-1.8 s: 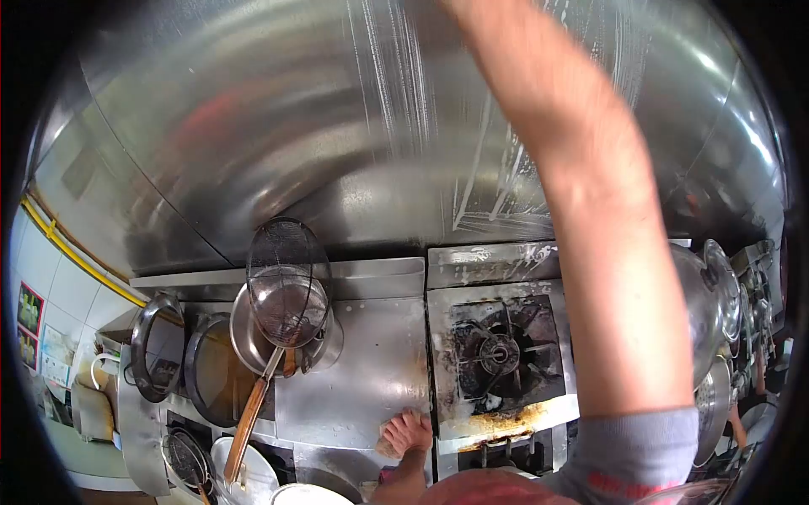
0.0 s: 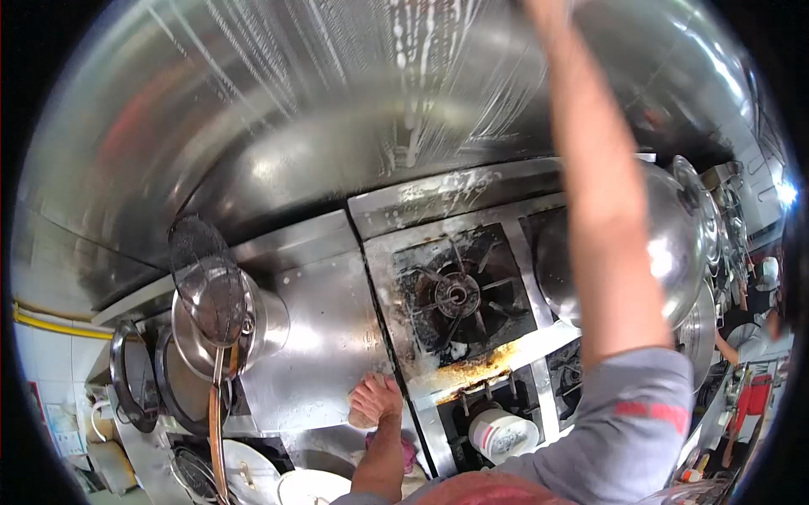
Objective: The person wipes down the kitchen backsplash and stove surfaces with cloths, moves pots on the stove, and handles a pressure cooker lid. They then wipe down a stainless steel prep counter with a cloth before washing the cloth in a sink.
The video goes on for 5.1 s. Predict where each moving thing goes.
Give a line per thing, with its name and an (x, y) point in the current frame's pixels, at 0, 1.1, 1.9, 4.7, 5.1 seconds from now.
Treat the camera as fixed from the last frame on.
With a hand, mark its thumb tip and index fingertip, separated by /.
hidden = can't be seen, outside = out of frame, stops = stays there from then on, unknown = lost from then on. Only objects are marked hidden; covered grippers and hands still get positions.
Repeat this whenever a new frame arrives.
soapy scouring pad: hidden (429, 193) (474, 209) hidden hidden
right hand: (537, 3)/outside (420, 193)/(427, 174) (452, 189)/(458, 170) unknown

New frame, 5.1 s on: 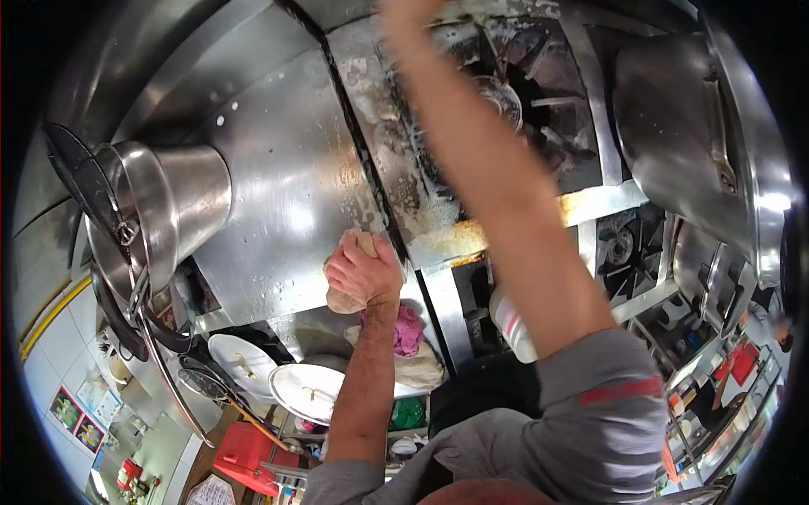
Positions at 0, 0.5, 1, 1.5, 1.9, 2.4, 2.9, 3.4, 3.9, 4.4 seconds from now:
soapy scouring pad: hidden (330, 8) hidden hidden hidden hidden (338, 81) (367, 115) (398, 212) (409, 213)
right hand: outside outside outside outside (410, 23)/(403, 18) (444, 15)/(438, 10) (342, 98)/(342, 94) (359, 124)/(359, 122) (396, 208)/(390, 205) (413, 218)/(403, 215)

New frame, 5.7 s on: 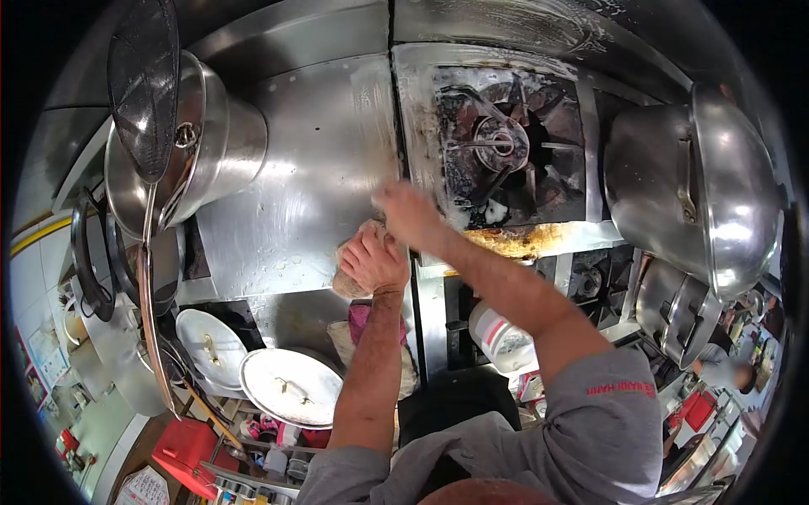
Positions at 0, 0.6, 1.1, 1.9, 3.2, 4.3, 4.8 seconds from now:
soapy scouring pad: (388, 196) (357, 71) (418, 83) (533, 56) (429, 209) (412, 164) (412, 56)
right hand: (385, 180)/(382, 172) (354, 92)/(354, 91) (407, 100)/(406, 97) (518, 59)/(507, 53) (431, 220)/(424, 217) (412, 174)/(408, 173) (436, 56)/(427, 56)

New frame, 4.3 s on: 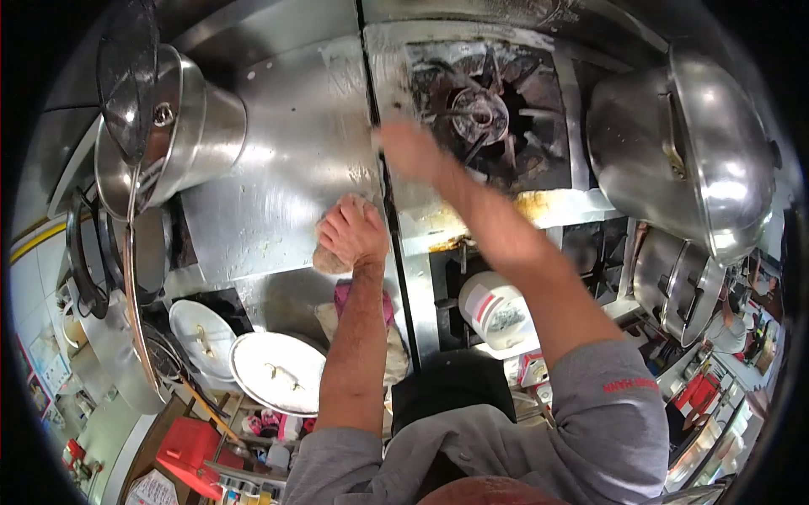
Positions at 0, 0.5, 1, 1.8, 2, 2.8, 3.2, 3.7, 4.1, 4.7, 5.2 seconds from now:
pink cloth: (345, 300) (345, 300) (345, 300) (345, 300) (345, 300) (345, 300) (345, 300) (345, 300) (345, 300) (345, 300) (399, 322)
soapy scouring pad: (386, 136) (383, 34) (387, 33) (482, 2) outside outside outside (417, 4) hidden hidden hidden
right hand: (386, 146)/(383, 145) (406, 33)/(398, 34) (397, 32)/(388, 30) outside/(498, 6) outside outside outside outside unknown

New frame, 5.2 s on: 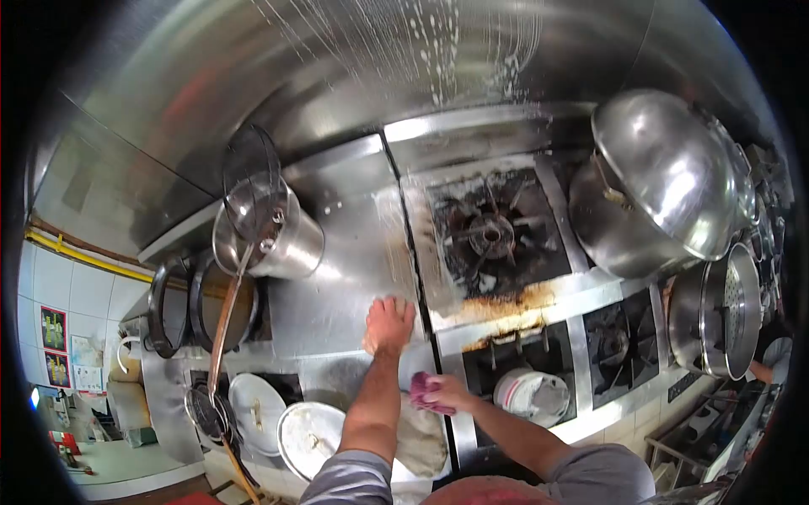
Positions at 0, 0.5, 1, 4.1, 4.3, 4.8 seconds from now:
pink cloth: (427, 393) (455, 176) (341, 45) hidden (482, 99) outside
right hand: (428, 395)/(427, 382) (491, 155)/(465, 137) outside/(361, 2) unknown

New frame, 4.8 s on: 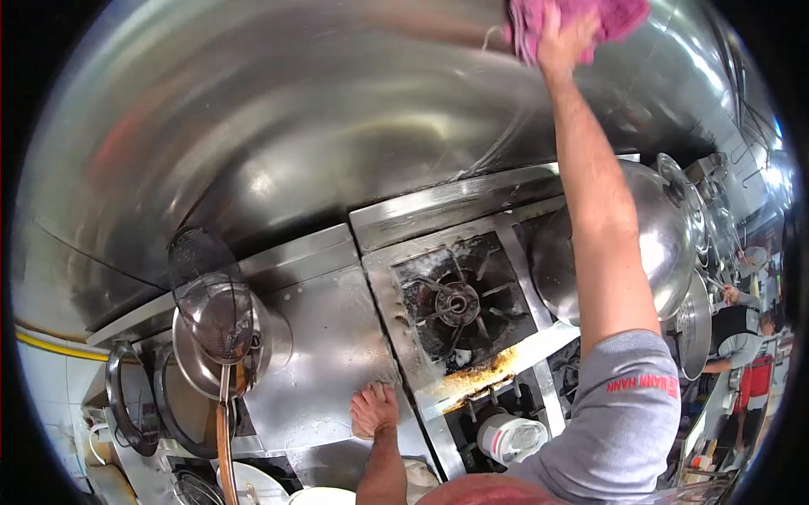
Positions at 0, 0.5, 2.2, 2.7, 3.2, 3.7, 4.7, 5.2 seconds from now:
pink cloth: (575, 21) (360, 189) hidden (446, 150) (350, 196) (422, 295) (427, 480) (427, 480)
small beige cloth: (365, 419) (366, 418) hidden (365, 419) (365, 419) (368, 417) (477, 417) (528, 194)
right hand: (543, 13)/(583, 13) (361, 179)/(388, 171) unknown

